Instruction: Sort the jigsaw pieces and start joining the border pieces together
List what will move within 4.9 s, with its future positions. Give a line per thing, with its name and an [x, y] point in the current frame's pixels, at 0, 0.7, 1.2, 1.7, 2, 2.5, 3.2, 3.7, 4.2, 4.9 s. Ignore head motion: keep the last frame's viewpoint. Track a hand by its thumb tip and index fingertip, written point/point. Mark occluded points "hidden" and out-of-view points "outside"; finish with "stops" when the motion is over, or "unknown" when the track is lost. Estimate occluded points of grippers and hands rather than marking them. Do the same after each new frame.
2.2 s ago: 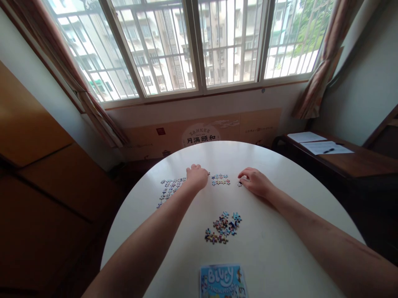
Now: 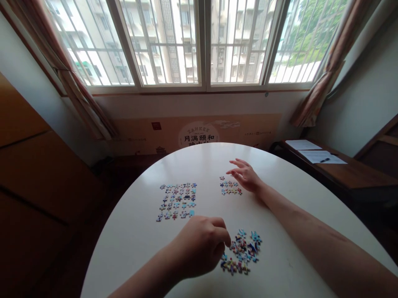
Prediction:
left hand: [217, 243]/[231, 253] [217, 245]/[233, 256] [218, 246]/[232, 257] [217, 249]/[227, 261] [218, 248]/[225, 261] [217, 249]/[227, 261] [217, 251]/[229, 261] [217, 250]/[229, 260] [216, 244]/[231, 253] [218, 243]/[237, 252]
right hand: [230, 172]/[226, 174] [224, 177]/[219, 180] [225, 177]/[220, 180] [237, 164]/[233, 172] [232, 168]/[228, 176] unknown

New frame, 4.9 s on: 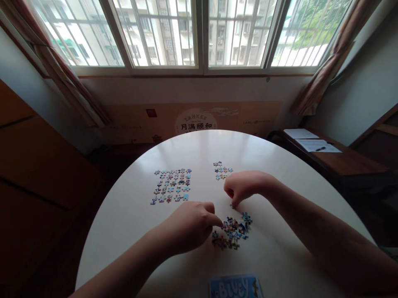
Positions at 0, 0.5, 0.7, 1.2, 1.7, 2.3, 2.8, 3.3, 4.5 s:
pale blue jigsaw piece: [232, 205] [249, 173] [240, 165] [236, 163] [227, 162] [224, 163] stops
right hand: [236, 209]/[236, 203] [251, 175]/[257, 175] [239, 166]/[245, 170] [241, 164]/[238, 164] [229, 163]/[227, 165] [228, 160]/[225, 163] [226, 162]/[224, 165] [225, 163]/[223, 167] [228, 162]/[224, 163]

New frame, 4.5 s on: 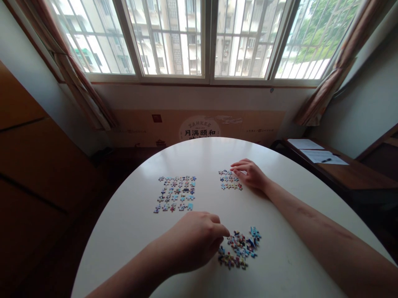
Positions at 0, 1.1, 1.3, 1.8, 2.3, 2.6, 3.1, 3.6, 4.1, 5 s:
blue patterned jigsaw piece: hidden hidden hidden hidden [225, 244] [223, 225] [224, 219] [231, 212] [232, 213] [251, 198]
left hand: [217, 238]/[231, 244] [220, 236]/[230, 243] [219, 234]/[227, 241] [220, 239]/[229, 246] [221, 249]/[225, 249] [222, 225]/[217, 228] [219, 225]/[217, 232] [220, 227]/[216, 235] stops
right hand: [234, 170]/[230, 171] [242, 163]/[237, 163] [249, 158]/[246, 160] [242, 170]/[249, 182] [244, 173]/[249, 185] [242, 176]/[252, 188] [229, 215]/[227, 219] [240, 211]/[237, 219] [240, 214]/[234, 222] [259, 201]/[251, 201]

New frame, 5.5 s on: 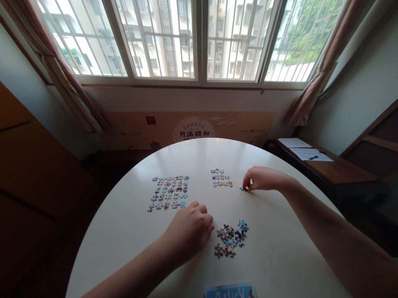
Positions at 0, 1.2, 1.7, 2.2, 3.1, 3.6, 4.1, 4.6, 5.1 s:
blue patterned jigsaw piece: [242, 189] [229, 170] [227, 171] stops
pink-red jigsaw piece: hidden hidden hidden hidden hidden [220, 233] [215, 213] [217, 202] [218, 197]
left hand: [211, 224]/[207, 233] [213, 228]/[216, 223] [213, 228]/[218, 221] [213, 230]/[217, 225] [214, 229]/[215, 228] [216, 231]/[218, 241] [213, 220]/[211, 223] [210, 208]/[212, 209] [209, 208]/[213, 205]
right hand: [251, 189]/[244, 190] [234, 173]/[229, 172] [234, 175]/[227, 171] [234, 177]/[227, 171] [234, 178]/[225, 170] [235, 173]/[228, 162] [239, 168]/[234, 158] [237, 167]/[238, 163] [229, 195]/[219, 195]

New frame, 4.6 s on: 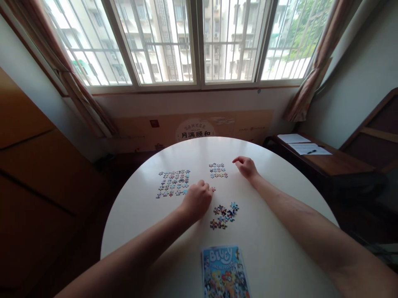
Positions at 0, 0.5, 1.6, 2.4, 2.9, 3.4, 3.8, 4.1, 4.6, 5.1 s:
pale multicolored jigsaw piece: hidden hidden hidden [216, 207] [211, 196] [214, 191] [218, 187] [218, 181] stops
left hand: [207, 194]/[209, 195] [206, 194]/[210, 192] [208, 195]/[209, 196] [215, 210]/[216, 208] [208, 202]/[212, 206] [210, 202]/[215, 197] [211, 201]/[211, 204] [211, 202]/[211, 206] [211, 196]/[212, 189] [216, 196]/[213, 186]
right hand: [232, 161]/[233, 158] [223, 183]/[215, 183] [219, 184]/[214, 183] [224, 189]/[225, 192] [226, 199]/[219, 202] [226, 194]/[215, 195] [227, 190]/[219, 191] [227, 184]/[219, 183] [227, 181]/[219, 181] [223, 184]/[216, 184]

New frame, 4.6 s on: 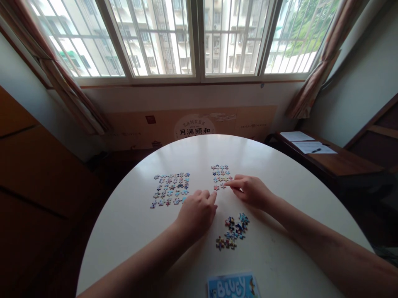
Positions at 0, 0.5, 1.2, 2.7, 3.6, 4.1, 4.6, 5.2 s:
light blue jigsaw piece: hidden hidden hidden [242, 216] [237, 200] [232, 187] stops
dark multicolored jigsaw piece: hidden hidden hidden [229, 220] [219, 205] [222, 205] [224, 206] [225, 202]
left hand: [215, 207]/[216, 197] [221, 206]/[217, 193] [222, 206]/[218, 193] [228, 222]/[225, 226] [215, 207]/[211, 213] [218, 210]/[214, 216] [220, 213]/[219, 216] [219, 211]/[225, 203]
right hand: [233, 188]/[224, 187] [229, 191]/[220, 190] [229, 192]/[219, 191] [245, 216]/[241, 216] [238, 198]/[234, 198] [236, 190]/[230, 190] [232, 188]/[228, 188] [234, 202]/[228, 203]

